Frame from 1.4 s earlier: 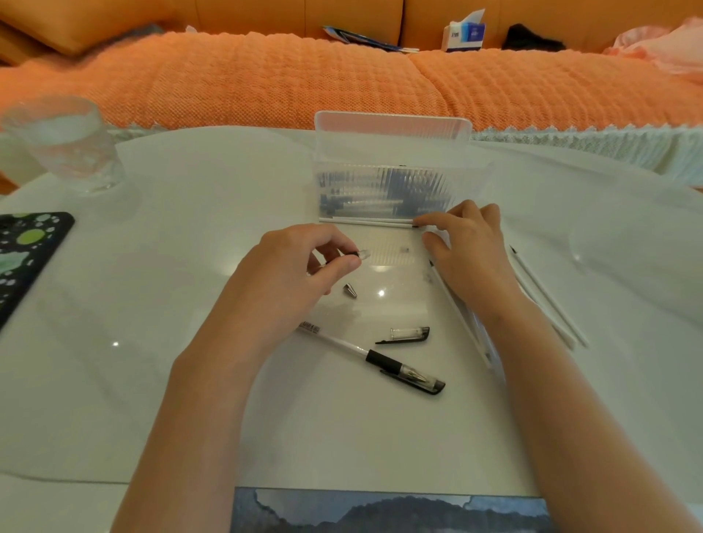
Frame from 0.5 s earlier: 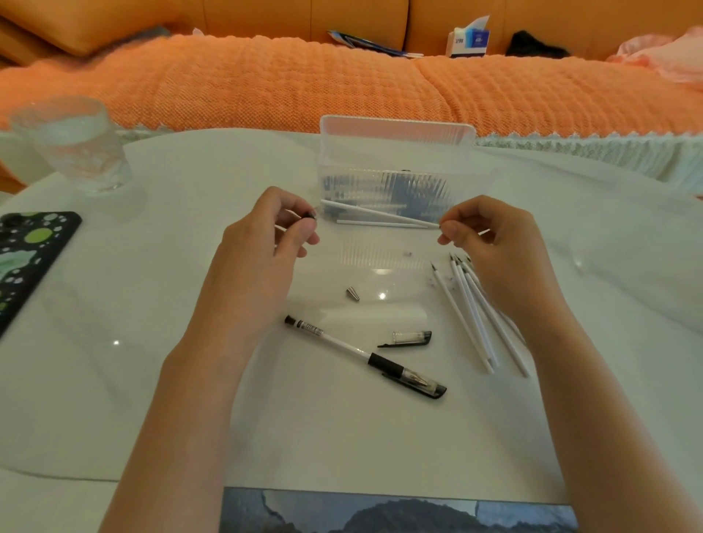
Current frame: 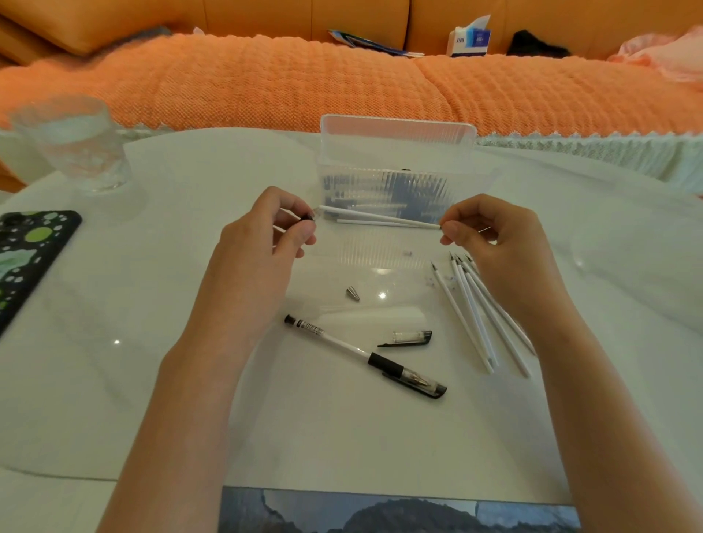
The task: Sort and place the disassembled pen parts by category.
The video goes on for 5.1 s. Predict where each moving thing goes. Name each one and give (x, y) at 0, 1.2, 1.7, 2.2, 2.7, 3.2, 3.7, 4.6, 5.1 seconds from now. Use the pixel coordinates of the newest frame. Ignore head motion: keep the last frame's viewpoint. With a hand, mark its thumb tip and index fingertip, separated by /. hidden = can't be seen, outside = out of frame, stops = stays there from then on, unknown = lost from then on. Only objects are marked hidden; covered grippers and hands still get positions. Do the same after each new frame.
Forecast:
clear pen barrel with black grip: (286, 227) (328, 269) (322, 272) (309, 268) (307, 261) (304, 262) (315, 267) (321, 267) (323, 261)
white ink refill: (381, 218) (367, 263) (369, 264) (352, 257) (349, 251) (349, 257) (360, 264) hidden hidden
silver cone pen tip: (353, 293) (353, 293) (353, 293) (353, 293) (350, 291) (375, 261) (369, 262) (365, 265) (371, 260)
left hand: (310, 218)/(314, 215) (379, 263)/(374, 263) (368, 256)/(368, 266) (353, 254)/(350, 261) (341, 259)/(344, 252) (341, 265)/(342, 257) (356, 270)/(357, 261) (367, 273)/(367, 258) (367, 268)/(370, 255)
right hand: (446, 223)/(437, 226) (378, 261)/(376, 261) (394, 262)/(391, 262) (414, 290)/(412, 287) (341, 290)/(357, 277) (374, 261)/(376, 262) (369, 262)/(370, 259) (361, 259)/(362, 256) (367, 257)/(367, 262)

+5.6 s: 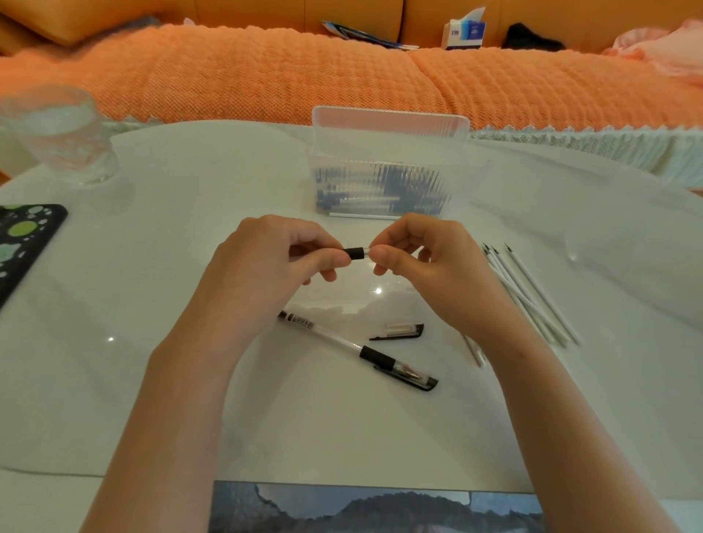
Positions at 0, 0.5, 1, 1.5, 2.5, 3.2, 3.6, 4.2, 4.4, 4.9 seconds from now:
clear pen barrel with black grip: (347, 254) (314, 249) (317, 255) (347, 260) (331, 227) (381, 165) hidden hidden hidden hidden
clear pen cap with black clip: (399, 332) (397, 332) (407, 254) (388, 259) (392, 220) (400, 163) hidden hidden hidden hidden
clear pen barrel with black grip: (355, 348) (355, 348) (355, 348) (355, 348) (355, 348) (355, 348) (355, 348) (357, 310) (355, 286) (346, 270)
clear pen cap with black clip: (413, 377) (413, 377) (413, 377) (413, 377) (413, 377) (413, 377) (413, 377) (409, 307) (408, 286) (402, 262)
left hand: (353, 252)/(352, 257) (337, 249)/(347, 241) (343, 258)/(348, 250) (352, 259)/(367, 257) (359, 232)/(364, 221) (388, 149)/(394, 153) (390, 187)/(402, 194) (348, 315)/(353, 306) (345, 288)/(350, 285) (383, 272)/(387, 267)
right hand: (368, 246)/(368, 251) (395, 341)/(396, 321) (411, 263)/(415, 249) (390, 268)/(395, 256) (403, 239)/(420, 211) (351, 289)/(356, 290) (347, 346)/(370, 325) (366, 322)/(380, 313) (385, 290)/(383, 285) (398, 264)/(392, 266)

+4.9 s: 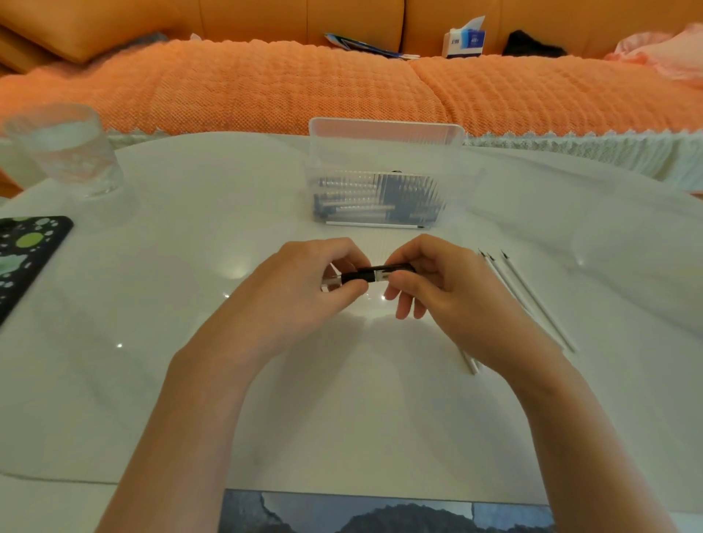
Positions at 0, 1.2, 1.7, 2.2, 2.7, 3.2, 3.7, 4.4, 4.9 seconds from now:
clear pen barrel with black grip: (338, 279) (321, 279) (329, 281) (335, 278) (363, 274) (361, 270) (341, 257) (357, 254) (350, 262)
clear pen cap with black clip: (393, 270) (368, 319) stops
silver cone pen tip: hidden (369, 274) (375, 281) (382, 277) (386, 273) (392, 268) (380, 291) (376, 300) (376, 300)
white ink refill: hidden hidden hidden hidden hidden hidden (375, 244) (391, 236) (494, 249)
left hand: (375, 280)/(379, 275) (367, 287)/(359, 271) (379, 294)/(372, 268) (372, 291)/(362, 264) (367, 277)/(360, 270) (363, 269)/(360, 277) (347, 258)/(345, 265) (367, 257)/(364, 262) (359, 267)/(356, 270)
right hand: (390, 272)/(384, 274) (368, 274)/(367, 262) (368, 283)/(368, 282) (375, 281)/(376, 275) (380, 279)/(378, 270) (385, 273)/(387, 263) (376, 290)/(378, 288) (387, 238)/(375, 241) (504, 204)/(489, 210)

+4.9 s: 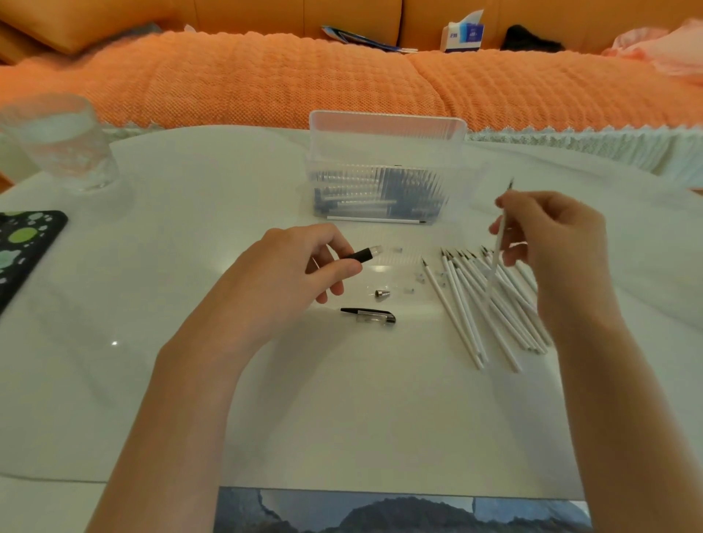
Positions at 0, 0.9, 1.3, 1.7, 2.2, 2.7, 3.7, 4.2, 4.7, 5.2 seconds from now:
clear pen barrel with black grip: (354, 257) (344, 259) (339, 254) (308, 230) (296, 229) (296, 232) (311, 256) (312, 260) (321, 265) (302, 260)
white ink refill: (376, 220) (371, 219) (377, 235) (375, 196) (372, 221) (374, 221) (359, 251) (360, 257) (369, 261) (351, 248)
left hand: (362, 262)/(360, 265) (351, 262)/(349, 267) (346, 255)/(346, 262) (320, 231)/(320, 231) (310, 230)/(308, 231) (309, 234)/(306, 235) (334, 262)/(334, 254) (370, 264)/(365, 253) (376, 254)/(375, 263) (350, 246)/(347, 256)
right hand: (508, 198)/(493, 205) (426, 223)/(416, 210) (424, 229)/(427, 232) (433, 217)/(432, 219) (432, 232)/(431, 233) (435, 231)/(434, 232) (403, 246)/(392, 239) (379, 251)/(373, 257) (380, 256)/(376, 261) (419, 279)/(415, 277)

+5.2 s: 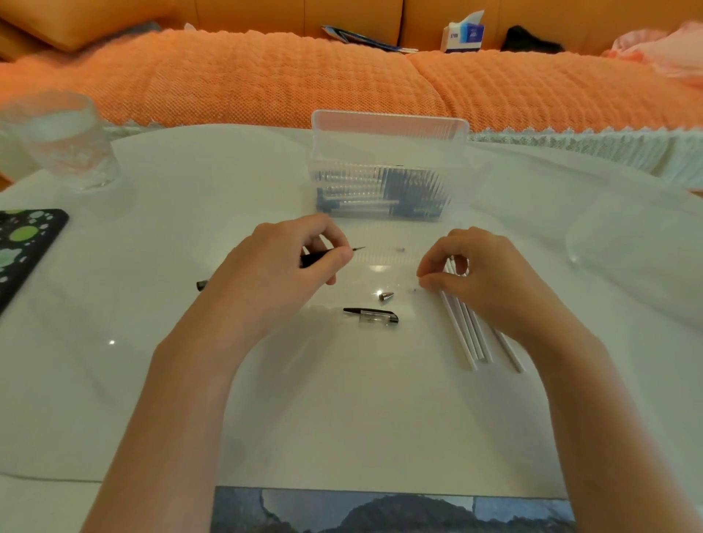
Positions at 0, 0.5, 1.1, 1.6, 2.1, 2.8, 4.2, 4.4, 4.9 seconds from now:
clear pen barrel with black grip: (306, 260) (309, 263) (314, 263) (320, 267) (321, 266) (324, 267) (331, 258) (332, 255) (310, 252)
silver cone pen tip: (386, 297) (386, 297) (386, 262) (372, 263) (369, 262) (368, 265) hidden (383, 254) (369, 246)
left hand: (354, 246)/(351, 256) (356, 257)/(353, 261) (350, 266)/(350, 261) (364, 272)/(365, 262) (367, 272)/(367, 260) (370, 274)/(370, 262) (349, 268)/(347, 260) (350, 263)/(350, 259) (326, 259)/(326, 255)
right hand: (421, 279)/(418, 277) (412, 272)/(399, 269) (383, 266)/(380, 262) (369, 261)/(367, 259) (367, 258)/(366, 264) (364, 261)/(367, 269) (379, 251)/(381, 260) (381, 242)/(382, 259) (371, 312)/(372, 299)

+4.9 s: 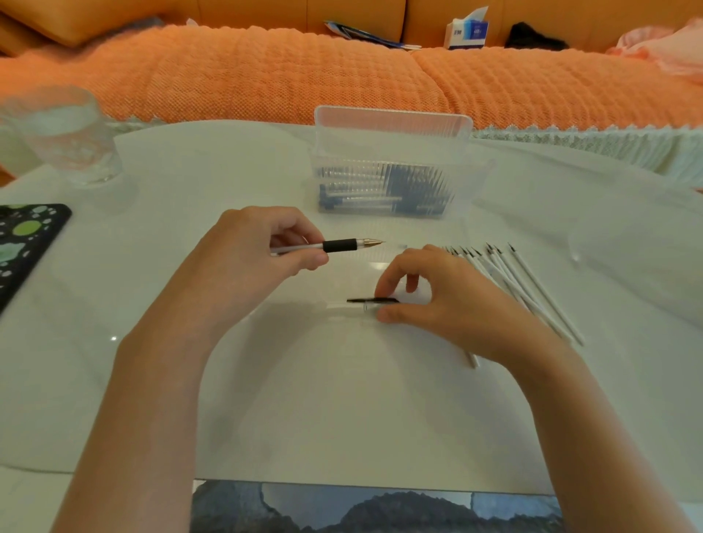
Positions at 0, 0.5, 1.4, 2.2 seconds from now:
clear pen barrel with black grip: (313, 247) (312, 248) (334, 251) (388, 155)
clear pen cap with black clip: (375, 304) (397, 247) (393, 248) (425, 159)
left hand: (329, 255)/(329, 250) (330, 256)/(330, 250) (354, 255)/(355, 252) (384, 158)/(394, 152)
right hand: (374, 309)/(374, 296) (406, 244)/(398, 246) (398, 229)/(393, 221) (433, 216)/(419, 223)

